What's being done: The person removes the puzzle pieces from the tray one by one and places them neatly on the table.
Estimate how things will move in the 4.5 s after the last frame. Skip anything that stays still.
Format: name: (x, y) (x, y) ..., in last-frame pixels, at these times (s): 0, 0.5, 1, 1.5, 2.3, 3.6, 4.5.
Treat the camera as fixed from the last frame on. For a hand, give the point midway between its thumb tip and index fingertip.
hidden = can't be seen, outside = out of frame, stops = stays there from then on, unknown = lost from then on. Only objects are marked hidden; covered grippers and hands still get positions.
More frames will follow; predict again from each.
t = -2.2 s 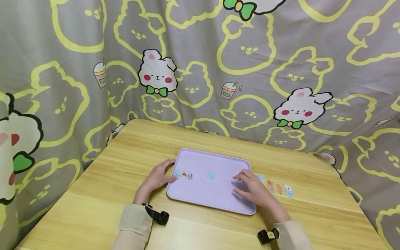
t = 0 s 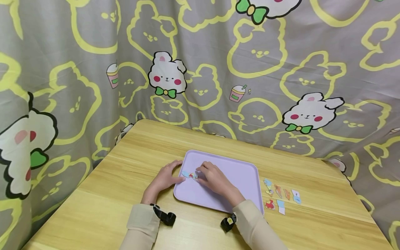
long blue and multicolored puzzle piece: (191, 176) (190, 175) (193, 177) (197, 178) (200, 176) (212, 177) (223, 180)
right hand: (196, 177) (193, 179) (196, 183) (199, 184) (202, 182) (214, 183) (225, 186)

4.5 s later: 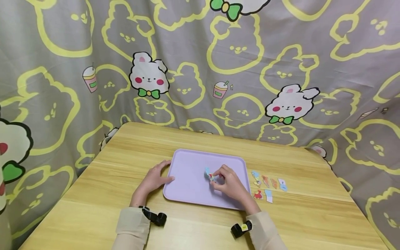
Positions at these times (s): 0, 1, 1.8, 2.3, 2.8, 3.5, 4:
long blue and multicolored puzzle piece: (211, 176) (223, 177) (232, 179) (238, 181) (245, 183) (252, 186) (260, 190)
right hand: (212, 182) (225, 183) (235, 186) (240, 188) (247, 189) (256, 192) (263, 195)

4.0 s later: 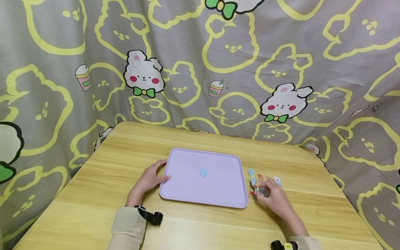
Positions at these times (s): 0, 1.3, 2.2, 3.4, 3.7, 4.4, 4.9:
long blue and multicolored puzzle piece: (256, 187) (272, 194) (273, 196) hidden hidden (272, 197) (272, 197)
right hand: (258, 193) (274, 201) (275, 203) (259, 191) (249, 186) (225, 181) (213, 178)

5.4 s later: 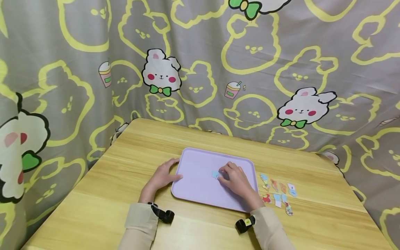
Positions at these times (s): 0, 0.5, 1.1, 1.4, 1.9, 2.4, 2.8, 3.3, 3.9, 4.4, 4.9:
small light blue puzzle piece: (216, 175) (215, 174) (216, 176) (215, 178) (216, 178) (217, 179) (220, 179) (227, 181) (236, 183) (244, 185) (252, 188)
right hand: (219, 176) (214, 175) (216, 179) (216, 180) (216, 181) (218, 182) (221, 183) (227, 184) (237, 187) (246, 189) (254, 191)

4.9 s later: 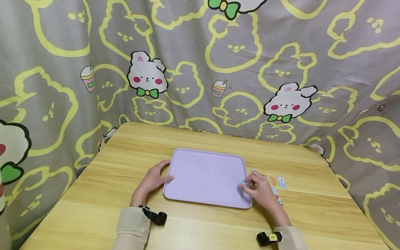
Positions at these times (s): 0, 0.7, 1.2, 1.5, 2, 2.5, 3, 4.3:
small light blue puzzle piece: (242, 183) (252, 186) (259, 188) (264, 189) (272, 191) (279, 193) (285, 194) (286, 196)
right hand: (244, 187) (254, 189) (261, 192) (266, 194) (274, 196) (281, 197) (287, 198) (287, 200)

